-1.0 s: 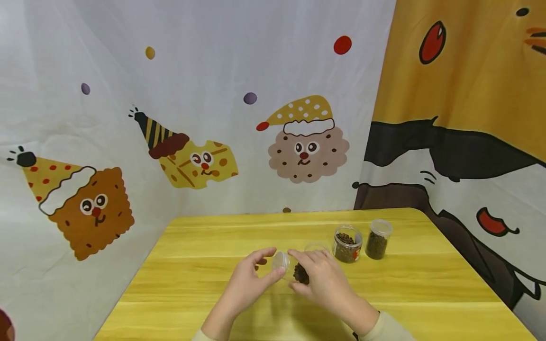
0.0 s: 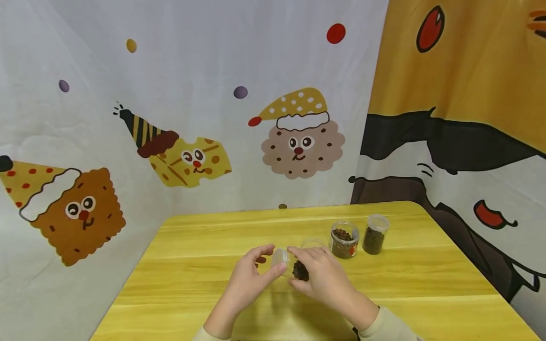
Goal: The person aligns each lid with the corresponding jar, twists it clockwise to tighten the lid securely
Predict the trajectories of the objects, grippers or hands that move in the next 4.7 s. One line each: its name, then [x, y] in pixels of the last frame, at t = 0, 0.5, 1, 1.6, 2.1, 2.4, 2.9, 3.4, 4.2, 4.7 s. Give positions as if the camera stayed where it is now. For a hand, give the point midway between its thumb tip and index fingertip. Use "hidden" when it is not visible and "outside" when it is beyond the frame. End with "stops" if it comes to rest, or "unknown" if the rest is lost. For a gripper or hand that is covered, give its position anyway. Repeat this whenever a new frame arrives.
tall clear jar of dark beans: [299, 269] [306, 269] [313, 271] [316, 273] [315, 271] [313, 270] [308, 270] [300, 272] [299, 276] [300, 282]
small frosted plastic lid: [280, 260] [286, 259] [292, 260] [295, 262] [294, 261] [293, 260] [287, 259] [279, 261] [275, 262] [282, 270]
left hand: [282, 256] [287, 258] [291, 256] [294, 260] [293, 258] [295, 259] [293, 257] [287, 257] [283, 258] [291, 264]
right hand: [290, 267] [294, 268] [298, 268] [300, 269] [301, 268] [300, 268] [295, 267] [291, 268] [294, 273] [295, 282]

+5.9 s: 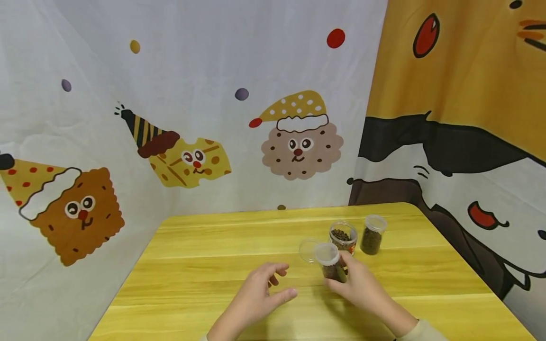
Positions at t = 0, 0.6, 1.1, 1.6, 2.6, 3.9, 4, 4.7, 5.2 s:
tall clear jar of dark beans: [332, 266] [375, 259] [374, 254] stops
small frosted plastic lid: [326, 253] [378, 244] stops
wide clear jar with red label: [343, 239] [343, 239] [343, 239] [343, 239] [336, 235] [328, 230] [326, 228] [295, 248] [291, 253]
wide clear plastic lid: [310, 250] [310, 250] [310, 250] [310, 250] [310, 250] [302, 257] [297, 255] [276, 242] [275, 245]
left hand: [295, 280] [276, 285] [270, 285] [266, 283] [299, 248] [306, 254] [301, 253] [280, 241] [280, 243]
right hand: [329, 270] [374, 257] [374, 254] unknown

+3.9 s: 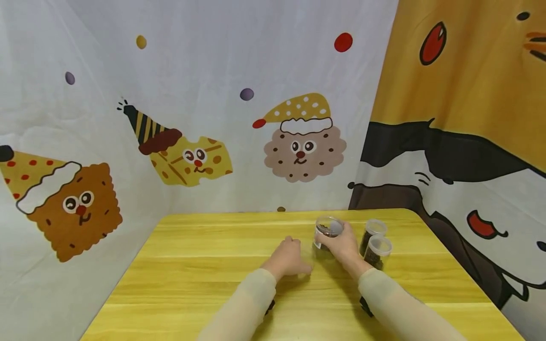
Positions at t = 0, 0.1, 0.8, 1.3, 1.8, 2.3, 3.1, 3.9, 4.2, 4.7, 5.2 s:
wide clear jar with red label: [328, 233] [327, 231] [296, 251] [292, 256] [293, 257] [292, 260] [289, 263] stops
wide clear plastic lid: [302, 260] [298, 257] [277, 246] [278, 248] [280, 251] [279, 255] [276, 258] [277, 260] stops
left hand: [306, 257] [301, 256] [282, 243] [282, 245] [283, 244] [285, 244] [288, 255] [286, 254] [286, 260] [287, 254] [288, 259]
right hand: [329, 228] [327, 225] [288, 252] [284, 255] [287, 257] [286, 258] [284, 261] [282, 265] stops

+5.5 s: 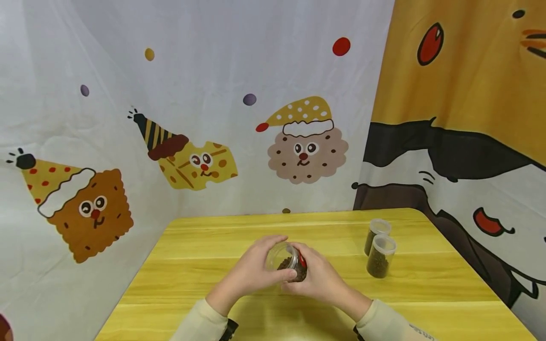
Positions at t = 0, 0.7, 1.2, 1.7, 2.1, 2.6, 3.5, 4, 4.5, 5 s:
left hand: [293, 255] [292, 258] [292, 256] [292, 260] [293, 258] [296, 266] [295, 248] [295, 262] [294, 253] [294, 256]

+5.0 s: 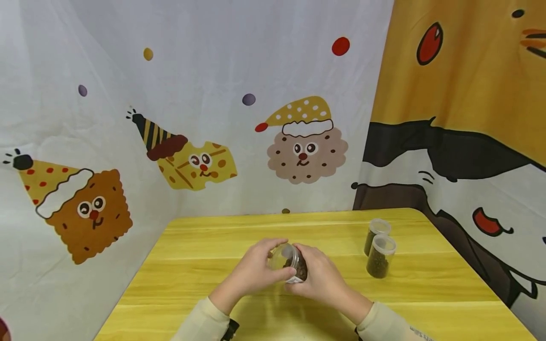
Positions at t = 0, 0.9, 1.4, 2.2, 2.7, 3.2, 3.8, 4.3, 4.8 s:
left hand: [294, 257] [295, 256] [296, 258] [297, 262] [296, 258] [297, 263] [297, 257] [298, 248] [298, 244]

